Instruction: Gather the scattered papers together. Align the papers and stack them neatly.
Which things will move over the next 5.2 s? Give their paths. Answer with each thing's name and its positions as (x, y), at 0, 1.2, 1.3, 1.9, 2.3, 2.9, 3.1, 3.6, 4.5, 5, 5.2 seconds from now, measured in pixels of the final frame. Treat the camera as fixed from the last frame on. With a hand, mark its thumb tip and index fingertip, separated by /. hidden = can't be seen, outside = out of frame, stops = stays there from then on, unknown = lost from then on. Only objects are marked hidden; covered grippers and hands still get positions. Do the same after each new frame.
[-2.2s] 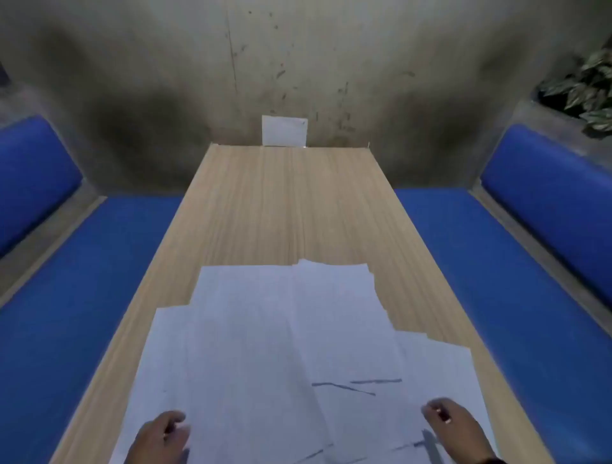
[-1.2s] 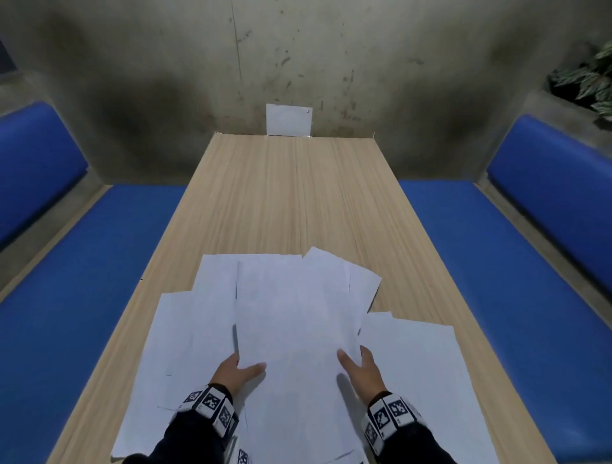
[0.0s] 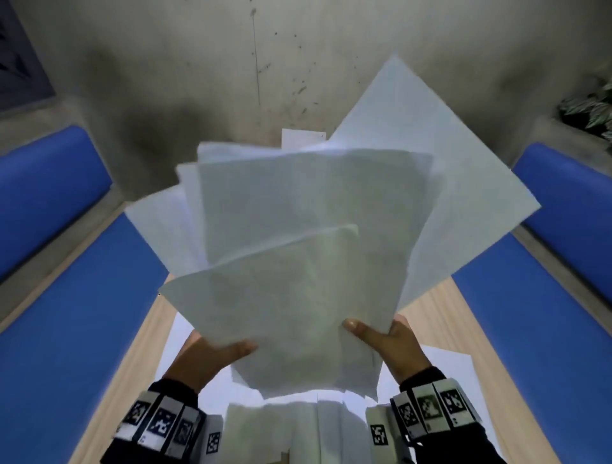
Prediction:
stack of white paper sheets: (306, 263) (259, 348) (242, 362) (289, 404) (284, 403) (332, 368) (323, 359) (315, 339) (263, 358) (284, 359) (288, 367)
left hand: (264, 343)/(251, 318) (215, 323)/(215, 319) (203, 338)/(199, 336) (218, 388)/(215, 392) (218, 388)/(217, 390) (235, 352)/(238, 346) (255, 338)/(263, 325) (261, 357)/(250, 322) (185, 357)/(155, 370) (256, 365)/(229, 353) (251, 375)/(239, 368)
right hand: (346, 323)/(350, 318) (424, 372)/(443, 367) (452, 405)/(494, 419) (384, 414)/(408, 409) (363, 425)/(366, 421) (413, 325)/(420, 315) (363, 350)/(362, 322) (340, 360)/(346, 338) (315, 355)/(335, 343) (313, 371)/(314, 359) (311, 381)/(318, 371)

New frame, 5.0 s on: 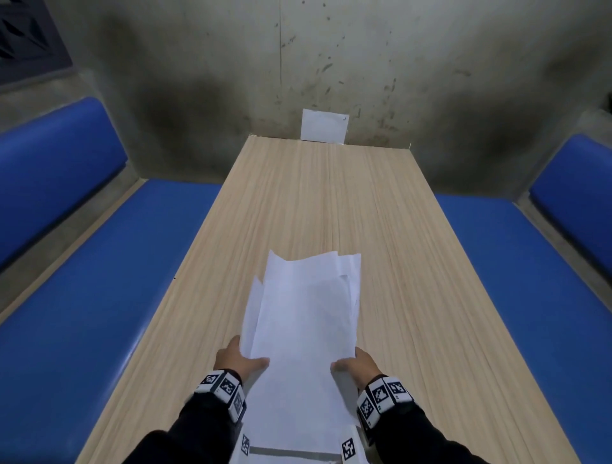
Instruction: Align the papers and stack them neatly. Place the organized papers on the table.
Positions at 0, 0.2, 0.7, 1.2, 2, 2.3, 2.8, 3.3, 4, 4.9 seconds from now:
stack of white paper sheets: (301, 354) (304, 362) (315, 353) (316, 368) (332, 342) (338, 334) (338, 334) (334, 341) (319, 347) (324, 351)
left hand: (273, 359)/(244, 343) (268, 368)/(255, 360) (272, 373)/(268, 364) (280, 404)/(265, 377) (293, 373)/(279, 326) (287, 369)/(268, 308) (286, 326)/(266, 295) (288, 324)/(247, 277) (253, 289)/(255, 285) (255, 350)/(248, 336)
right hand: (332, 370)/(332, 356) (329, 380)/(336, 368) (344, 377)/(344, 374) (359, 388)/(365, 380) (374, 347)/(382, 322) (384, 344)/(392, 321) (388, 333)/(396, 312) (383, 332)/(388, 323) (423, 342)/(442, 304) (391, 358)/(397, 339)

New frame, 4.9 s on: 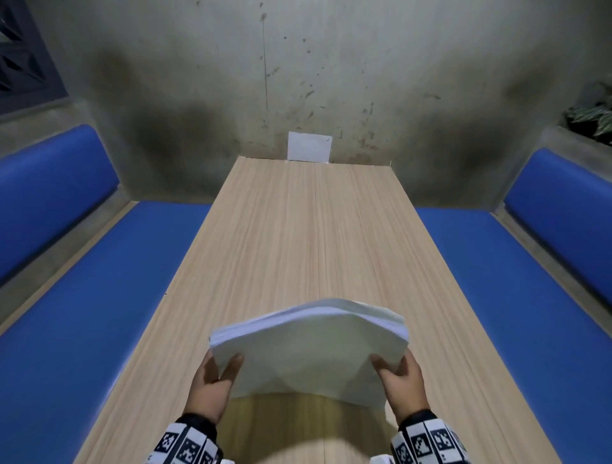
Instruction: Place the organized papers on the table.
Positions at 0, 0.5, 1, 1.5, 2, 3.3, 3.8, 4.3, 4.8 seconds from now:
stack of white paper sheets: (309, 354) (309, 364) (312, 353) (323, 352) (334, 334) (314, 344) (313, 345) (318, 346) (318, 336)
left hand: (243, 355)/(236, 343) (242, 353)/(211, 312) (238, 347)/(239, 331) (256, 348)/(250, 334) (286, 312)/(301, 303) (265, 312)/(272, 272) (262, 316)/(282, 301) (273, 329)/(251, 299) (284, 348)/(269, 326)
right hand: (372, 357)/(377, 339) (381, 353)/(393, 311) (385, 345)/(397, 328) (379, 338)/(378, 326) (381, 317)/(399, 289) (374, 333)/(361, 309) (376, 340)/(355, 313) (366, 339)/(377, 306) (360, 356)/(358, 322)

